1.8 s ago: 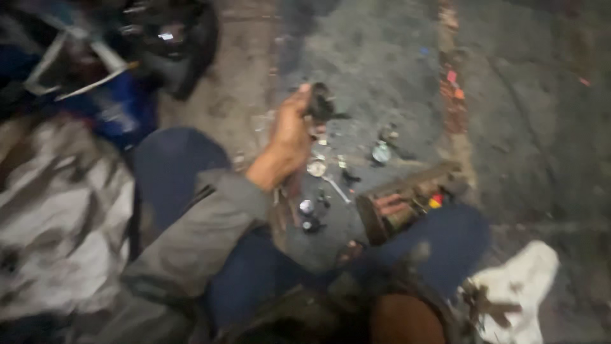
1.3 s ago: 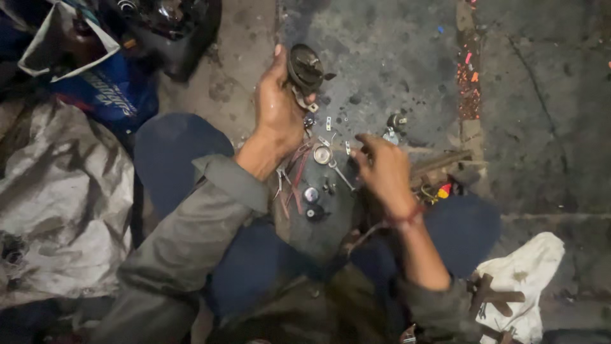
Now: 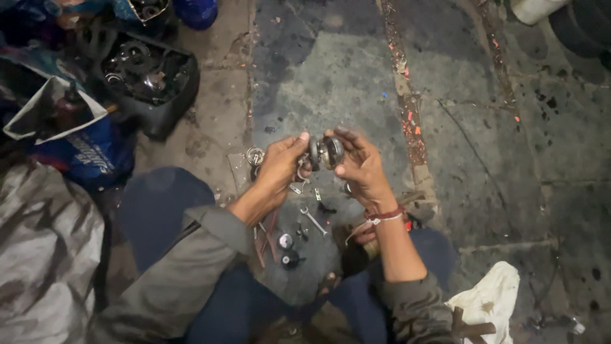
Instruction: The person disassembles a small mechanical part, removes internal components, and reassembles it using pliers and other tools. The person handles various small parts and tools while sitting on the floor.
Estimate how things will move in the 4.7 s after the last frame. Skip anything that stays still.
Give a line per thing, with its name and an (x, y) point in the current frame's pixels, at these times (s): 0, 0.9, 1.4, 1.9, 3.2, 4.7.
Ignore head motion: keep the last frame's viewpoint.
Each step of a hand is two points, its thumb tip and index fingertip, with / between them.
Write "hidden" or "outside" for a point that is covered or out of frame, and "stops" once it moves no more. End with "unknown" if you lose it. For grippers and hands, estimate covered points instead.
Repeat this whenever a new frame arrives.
left hand: (306, 135)/(313, 148) (311, 138)/(313, 154) stops

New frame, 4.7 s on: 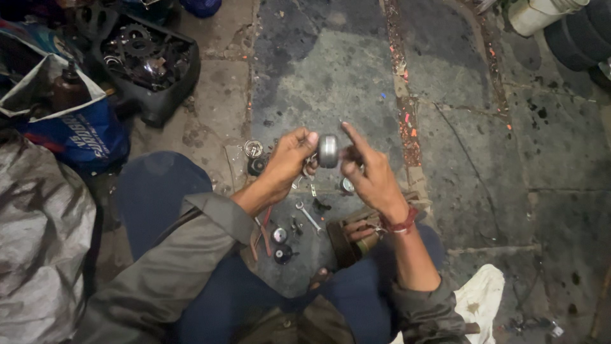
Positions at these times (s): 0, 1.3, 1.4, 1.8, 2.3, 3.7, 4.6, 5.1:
dark round bicycle bell base: (316, 153) (308, 164) (295, 166) (277, 168) (266, 180) (292, 164) (293, 170) (292, 170)
chrome bell dome with orange sticker: (328, 151) (312, 152) (299, 154) (279, 152) (267, 165) (297, 149) (297, 156) (296, 155)
left hand: (316, 135)/(319, 147) (305, 143)/(318, 145) (298, 143)/(309, 147) (270, 136)/(284, 147) (279, 138)/(289, 151) (294, 131)/(300, 152) (297, 135)/(300, 157) (296, 134)/(298, 157)
right hand: (336, 165)/(345, 123) (337, 169)/(340, 163) (334, 167)/(335, 164) (326, 171)/(332, 170) (322, 178)/(325, 172) (326, 170)/(332, 162) (321, 182)/(332, 166) (325, 175)/(335, 162)

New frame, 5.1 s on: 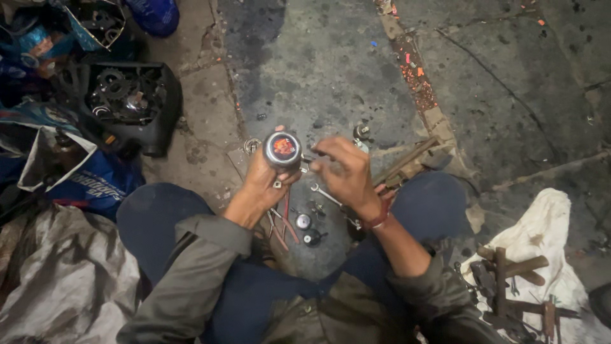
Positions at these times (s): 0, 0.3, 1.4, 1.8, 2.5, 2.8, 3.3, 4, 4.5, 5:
dark round bicycle bell base: (283, 164) (285, 166) (288, 161) (284, 163) (292, 169) (296, 171) (293, 150) (289, 147) (280, 140) (286, 141)
chrome bell dome with orange sticker: (283, 148) (285, 150) (291, 145) (290, 150) (300, 158) (304, 166) (303, 148) (351, 143) (324, 165) (300, 186)
left hand: (277, 128)/(284, 150) (279, 129)/(286, 150) (279, 129)/(290, 139) (276, 133)/(288, 141) (289, 141)/(302, 149) (290, 140)/(303, 147) (286, 131)/(297, 140) (277, 120)/(289, 134) (266, 118)/(279, 127) (274, 118)/(286, 134)
right hand: (309, 163)/(317, 147) (309, 164)/(316, 149) (312, 164)/(317, 155) (325, 151)/(324, 144) (303, 190)/(297, 156) (311, 184)/(305, 153) (307, 167)/(322, 115) (338, 155)/(350, 120) (323, 199)/(317, 184) (325, 129)/(325, 127)

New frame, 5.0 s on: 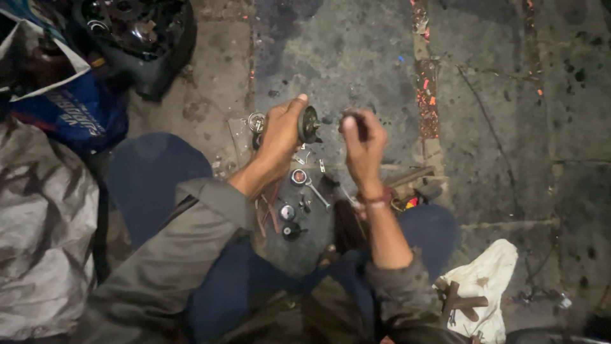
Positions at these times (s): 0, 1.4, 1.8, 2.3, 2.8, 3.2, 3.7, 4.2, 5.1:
dark round bicycle bell base: (308, 124) (319, 151) (320, 144) (320, 147) (322, 147) (321, 151) (324, 146) stops
left hand: (303, 97)/(310, 117) (325, 127)/(324, 148) (326, 118)/(322, 139) (325, 122)/(324, 143) stops
right hand: (346, 123)/(345, 121) (337, 158)/(332, 153) (332, 155)/(343, 134) (328, 156)/(337, 140) (329, 156)/(338, 138) (331, 154)/(336, 140) (329, 150)/(338, 141) (330, 155)/(334, 146) (332, 145)/(338, 146)

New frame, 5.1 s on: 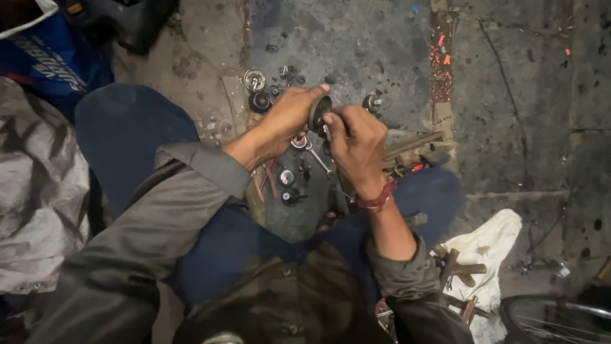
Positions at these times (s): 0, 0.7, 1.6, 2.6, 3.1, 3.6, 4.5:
dark round bicycle bell base: (320, 114) (320, 113) (323, 112) (286, 44) (287, 58) (288, 61) (303, 86)
left hand: (325, 85)/(323, 109) (325, 86)/(326, 109) (328, 82)/(331, 107) (267, 15)/(280, 38) (276, 25)/(288, 50) (278, 27)/(290, 51) (302, 54)/(304, 79)
right hand: (330, 114)/(336, 115) (334, 113)/(341, 111) (332, 115)/(337, 109) (287, 166)/(293, 160) (277, 175)/(276, 167) (286, 131)/(283, 124) (326, 97)/(327, 87)

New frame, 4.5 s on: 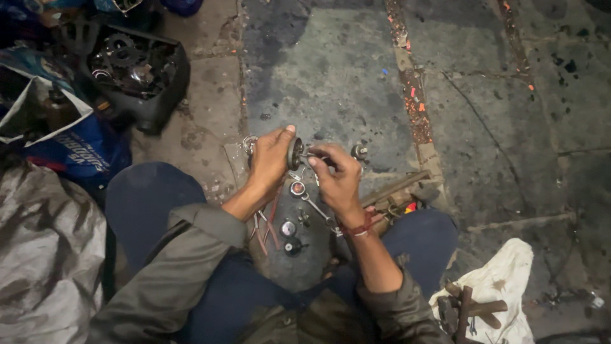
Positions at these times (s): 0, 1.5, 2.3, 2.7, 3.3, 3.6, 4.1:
right hand: (314, 159)/(314, 152) (318, 159)/(318, 150) (310, 161)/(313, 156) (313, 165)/(312, 160) (309, 159)/(316, 162) (313, 160)/(315, 152) (308, 161)/(318, 168)

